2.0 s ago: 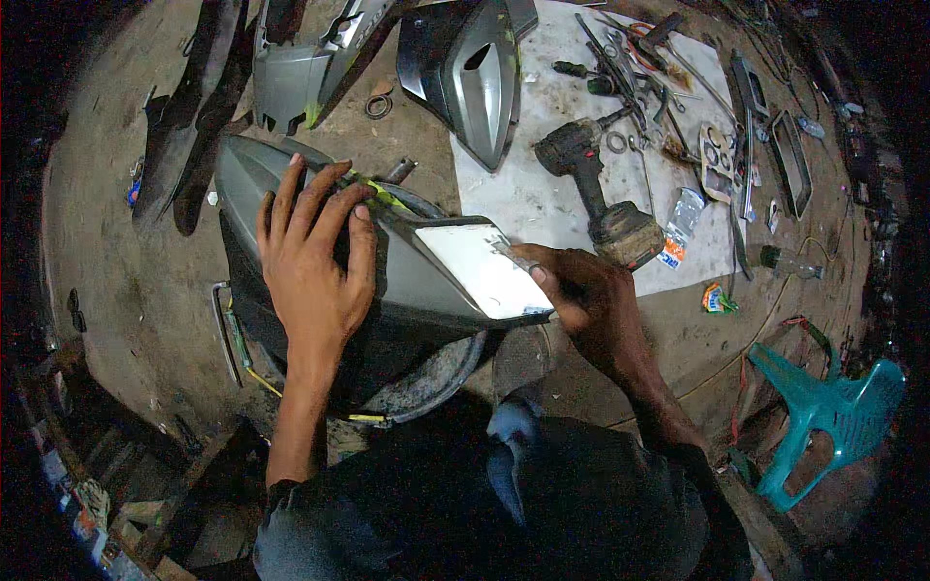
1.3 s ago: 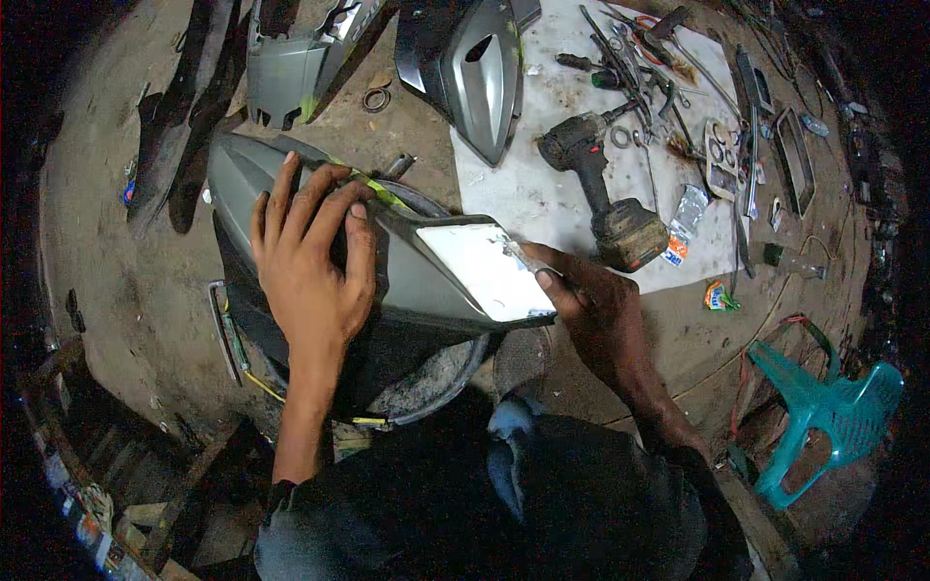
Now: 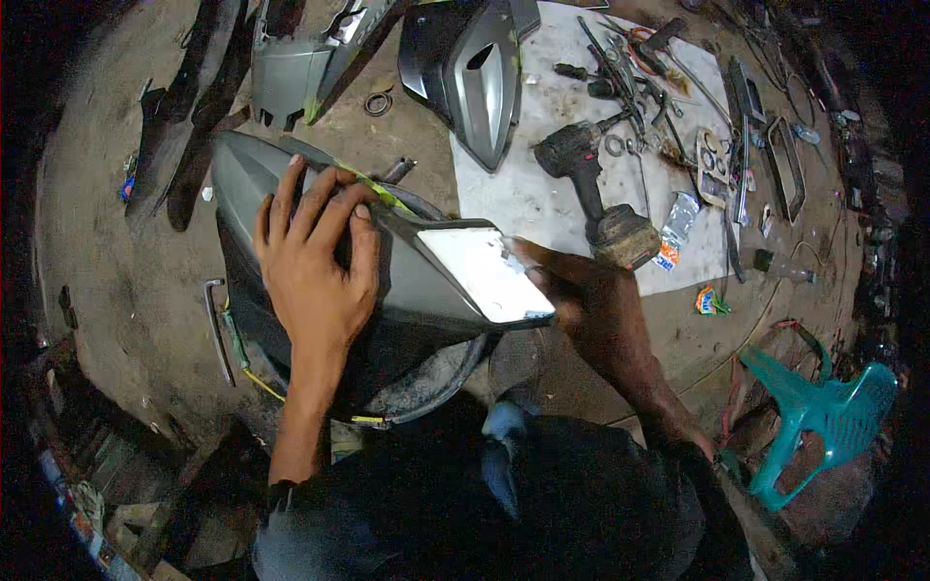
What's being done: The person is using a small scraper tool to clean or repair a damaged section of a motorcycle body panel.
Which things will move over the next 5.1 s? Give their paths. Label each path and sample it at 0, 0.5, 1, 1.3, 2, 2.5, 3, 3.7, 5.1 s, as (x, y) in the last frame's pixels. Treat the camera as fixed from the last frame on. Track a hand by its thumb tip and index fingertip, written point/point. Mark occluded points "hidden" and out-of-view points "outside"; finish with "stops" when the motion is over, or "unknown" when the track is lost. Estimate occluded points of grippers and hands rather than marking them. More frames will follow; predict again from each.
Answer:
small metal scraper blade: (523, 261) (556, 307) (553, 306) (556, 301) (561, 297) (557, 287) (578, 267) (525, 248) (532, 265)
right hand: (543, 277)/(528, 250) (566, 338)/(568, 297) (556, 331)/(558, 346) (557, 326)/(557, 290) (563, 318)/(562, 287) (562, 307)/(555, 285) (578, 284)/(577, 243) (547, 261)/(529, 246) (556, 279)/(544, 264)

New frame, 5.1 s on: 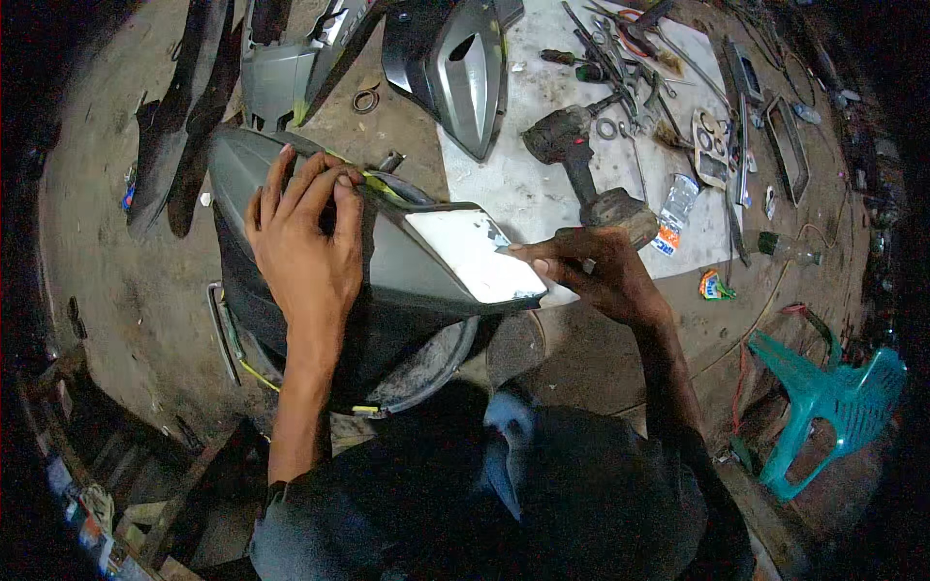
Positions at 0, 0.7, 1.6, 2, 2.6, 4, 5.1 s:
grey motorcycle body panel with white end: hidden (358, 209) (352, 262) (349, 265) (347, 267) (354, 275) (357, 270)
small metal scraper blade: (514, 253) (525, 307) (518, 299) (536, 275) (526, 273) (522, 267) (475, 206)
right hand: (539, 266)/(527, 251) (562, 309)/(562, 290) (535, 301)/(525, 300) (547, 282)/(534, 286) (540, 279)/(528, 283) (539, 272)/(532, 277) (449, 244)/(470, 233)

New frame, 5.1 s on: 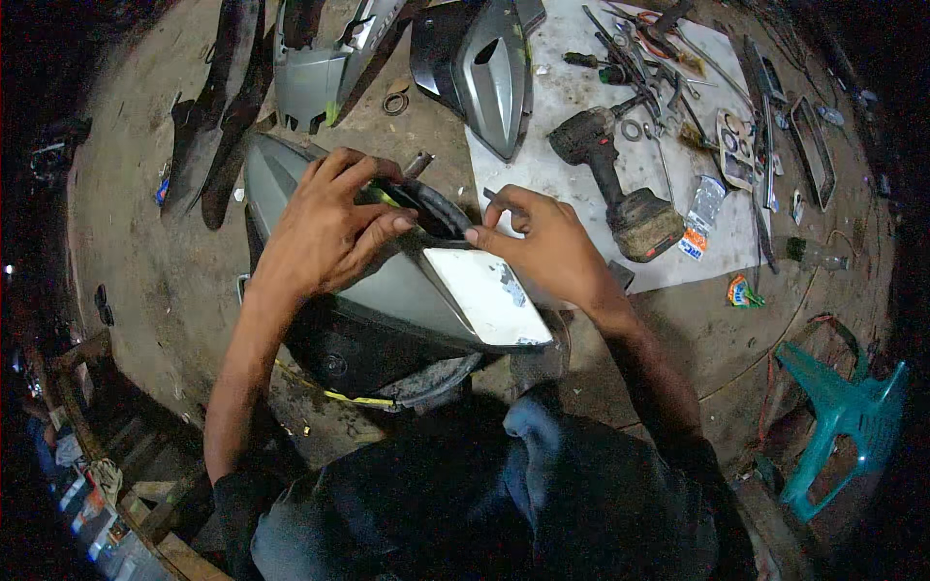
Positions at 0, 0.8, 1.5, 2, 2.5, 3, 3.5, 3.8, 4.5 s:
grey motorcycle body panel with white end: (382, 261) (376, 257) (346, 275) (322, 294) (327, 273) (369, 220) (374, 218) stops
small metal scraper blade: (498, 200) (575, 202) hidden hidden hidden (505, 262) (517, 264) (521, 263) (512, 253)
left hand: (404, 224)/(395, 211) (202, 247)/(231, 213) (226, 250)/(234, 243) (205, 279)/(214, 270) (189, 253)/(210, 247) (266, 150)/(259, 157) (250, 162)/(254, 154) (296, 173)/(279, 145) (418, 227)/(419, 193)
right hand: (473, 237)/(494, 228) (566, 208)/(558, 209) (498, 328)/(525, 314) (498, 402)/(520, 362) (496, 359)/(520, 335) (501, 266)/(510, 259) (532, 266)/(524, 261) (528, 265)/(528, 258) (517, 254)/(518, 245)

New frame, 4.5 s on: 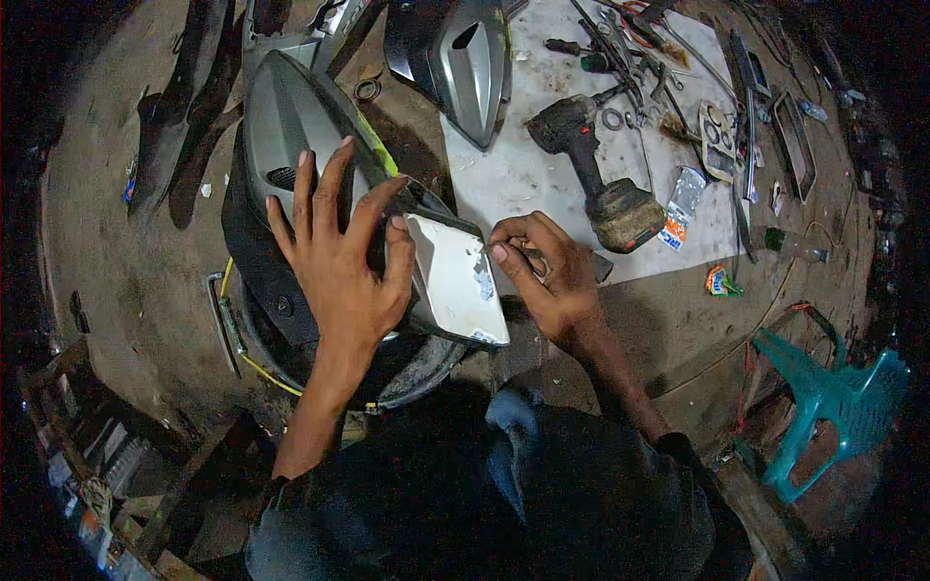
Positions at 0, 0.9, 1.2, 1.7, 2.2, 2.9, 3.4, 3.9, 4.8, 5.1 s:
right hand: (498, 249)/(498, 238) (492, 260)/(494, 242) (490, 254)/(496, 237) (496, 265)/(499, 252) (498, 256)/(502, 242) (494, 258)/(497, 243) (498, 260)/(501, 246) (497, 265)/(499, 253) stops

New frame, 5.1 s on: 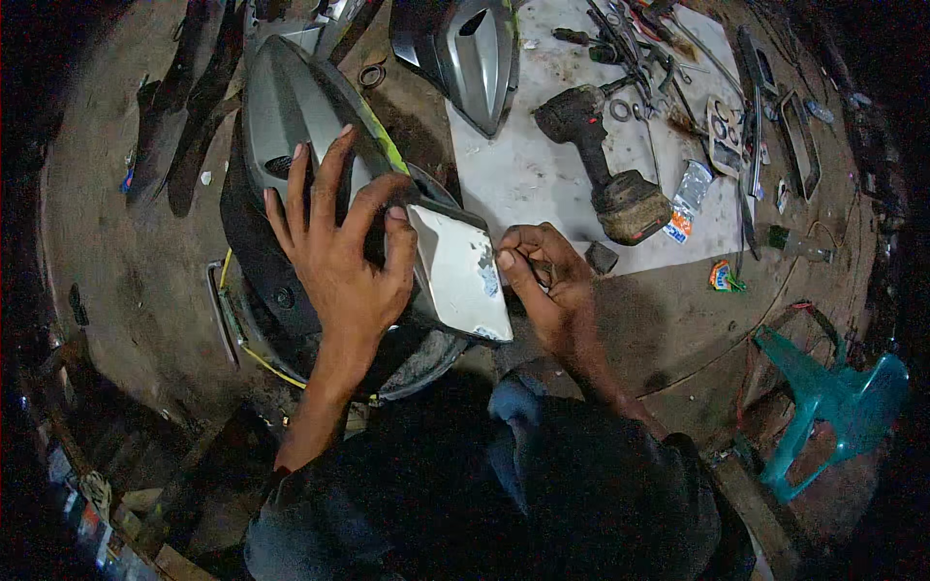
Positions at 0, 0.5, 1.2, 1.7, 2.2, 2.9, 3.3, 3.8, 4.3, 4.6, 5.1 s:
small metal scraper blade: (497, 254) (497, 257) (496, 257) (503, 278) (496, 243) (501, 263) (503, 266) (498, 267) (502, 293) (516, 239) (505, 227)
right hand: (500, 257)/(502, 245) (504, 261)/(505, 252) (504, 259)/(504, 251) (508, 280)/(509, 270) (504, 248)/(510, 233) (507, 269)/(512, 254) (512, 271)/(518, 254) (506, 273)/(509, 254) (515, 291)/(516, 276) (528, 244)/(521, 223) (512, 236)/(502, 224)

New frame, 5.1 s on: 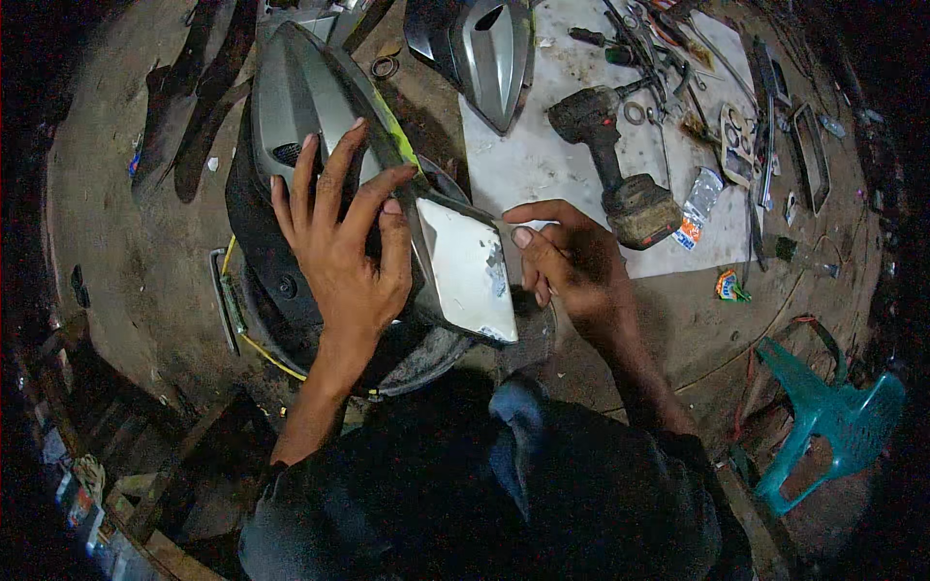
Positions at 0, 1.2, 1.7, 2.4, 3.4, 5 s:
small metal scraper blade: (511, 225) (504, 228) (497, 227) (495, 223) (477, 216) (501, 232)
right hand: (519, 235)/(509, 223) (515, 236)/(508, 233) (509, 233)/(502, 231) (508, 230)/(501, 228) (489, 223)/(483, 227) (512, 242)/(508, 230)

